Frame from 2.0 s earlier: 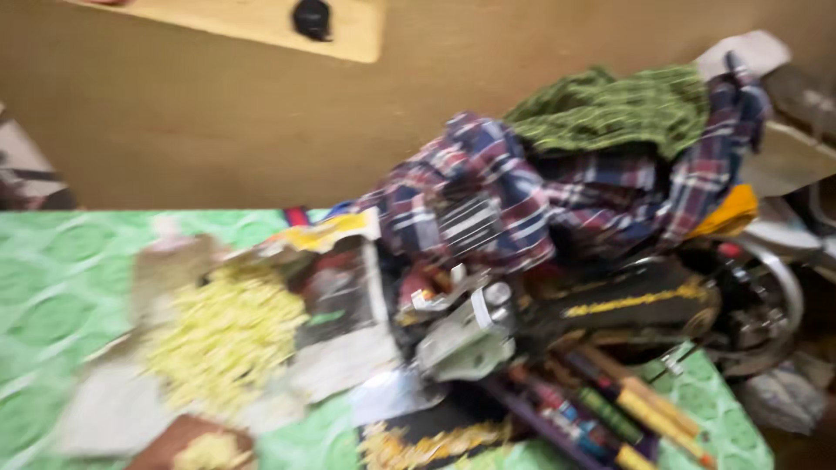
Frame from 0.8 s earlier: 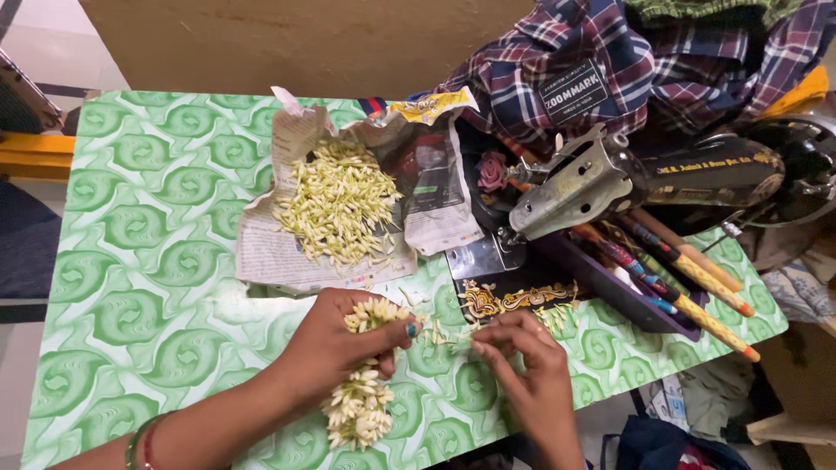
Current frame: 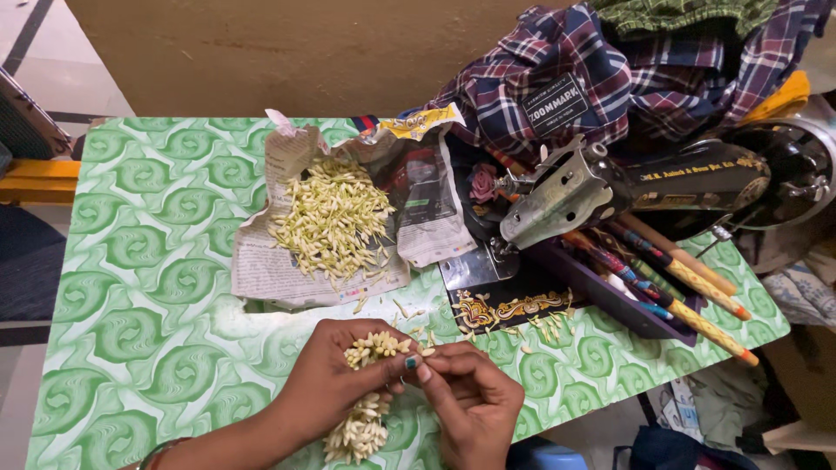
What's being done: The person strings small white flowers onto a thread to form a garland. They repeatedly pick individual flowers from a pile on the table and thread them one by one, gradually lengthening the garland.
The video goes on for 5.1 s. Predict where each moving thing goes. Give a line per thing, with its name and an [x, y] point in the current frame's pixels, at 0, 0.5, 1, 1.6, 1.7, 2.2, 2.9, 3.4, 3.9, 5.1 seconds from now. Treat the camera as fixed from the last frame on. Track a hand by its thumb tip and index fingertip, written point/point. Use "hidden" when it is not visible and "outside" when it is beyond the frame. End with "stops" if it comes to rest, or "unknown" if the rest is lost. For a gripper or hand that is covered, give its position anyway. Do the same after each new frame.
white flower garland: [364, 401] [360, 398] [357, 401] [357, 400] [356, 401] [357, 400] [362, 402] [371, 408] [374, 411] [363, 418]
left hand: [406, 360]/[414, 360] [396, 346]/[398, 349] [399, 351]/[400, 354] [400, 350]/[399, 352] [401, 350]/[400, 353] [402, 350]/[401, 352] [409, 352]/[413, 350] [417, 358]/[423, 355] [419, 361]/[425, 355] [413, 382]/[422, 375]
right hand: [427, 373]/[431, 367] [460, 367]/[460, 352] [447, 397]/[458, 394] [449, 386]/[443, 375] [454, 379]/[443, 367] [446, 380]/[432, 372] [436, 370]/[438, 363] [436, 370]/[442, 359] [436, 367]/[438, 361] [486, 377]/[471, 384]

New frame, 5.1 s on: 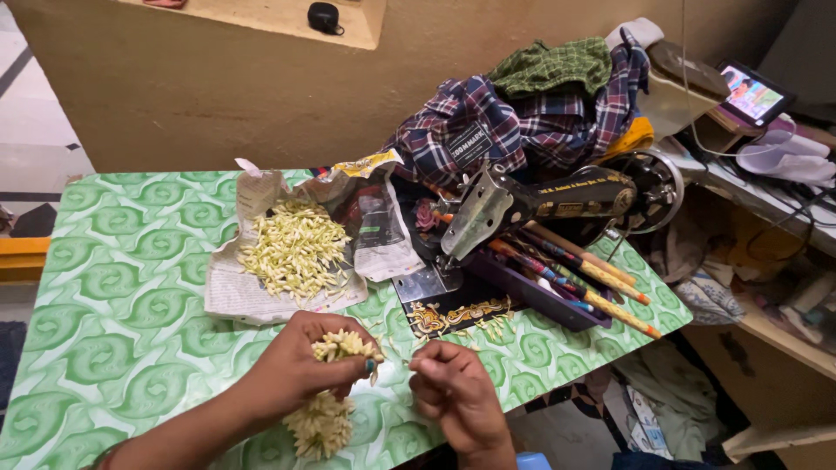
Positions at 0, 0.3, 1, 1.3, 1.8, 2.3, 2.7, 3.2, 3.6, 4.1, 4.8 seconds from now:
white flower garland: [324, 399] [324, 392] [321, 396] [321, 394] [322, 399] [328, 394] [328, 393] [324, 392] [324, 385] [306, 382] [308, 397]
left hand: [365, 365]/[373, 361] [361, 344]/[365, 338] [367, 352]/[373, 352] [366, 350]/[363, 352] [367, 359]/[368, 361] [368, 358]/[387, 341] [364, 350]/[384, 342] [358, 350]/[379, 343] [362, 331]/[372, 338] [352, 315]/[354, 317] [352, 365]/[351, 351]
right hand: [427, 361]/[416, 369] [405, 388]/[394, 402] [442, 342]/[439, 352] [450, 347]/[454, 325] [377, 351]/[383, 334] [393, 365]/[379, 364] [402, 355]/[409, 345] [392, 351]/[415, 339] [385, 353]/[415, 345] [520, 367]/[532, 357] [394, 346]/[404, 343]

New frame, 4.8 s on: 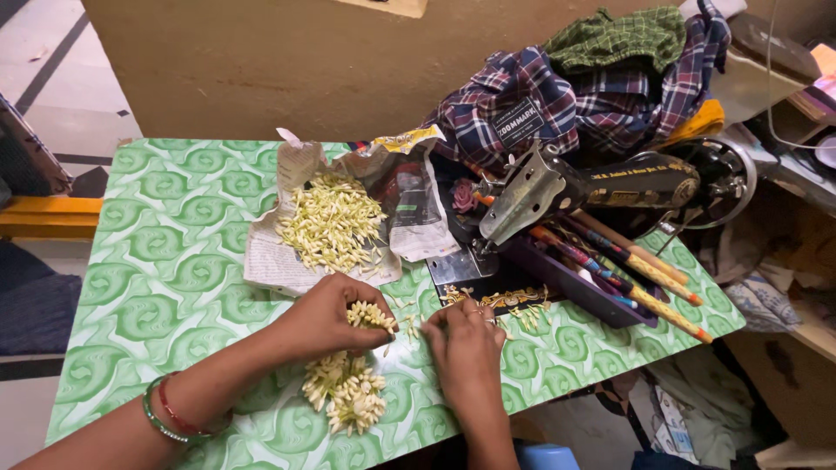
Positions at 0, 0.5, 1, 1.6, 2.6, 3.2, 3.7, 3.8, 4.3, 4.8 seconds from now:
small white flower bud: [411, 328] [411, 328] [414, 331] [411, 325] [390, 304] hidden hidden hidden hidden hidden
small white flower bud: hidden hidden hidden hidden hidden [408, 324] [407, 309] [406, 311] [394, 313] [397, 314]
left hand: [385, 340]/[383, 326] [384, 332]/[383, 320] [384, 334]/[385, 322] [390, 331]/[389, 329] [387, 309]/[389, 314] [380, 311]/[380, 313] [380, 311]/[381, 312] [380, 312]/[381, 315] [387, 305]/[387, 309] [391, 308]/[393, 305]
right hand: [425, 324]/[435, 322] [430, 324]/[429, 318] [423, 330]/[415, 325] [425, 327]/[422, 325] [417, 335]/[406, 314] [421, 323]/[424, 315] [414, 305]/[412, 300] [412, 306]/[410, 301] [408, 320]/[407, 315] [404, 320]/[404, 310]

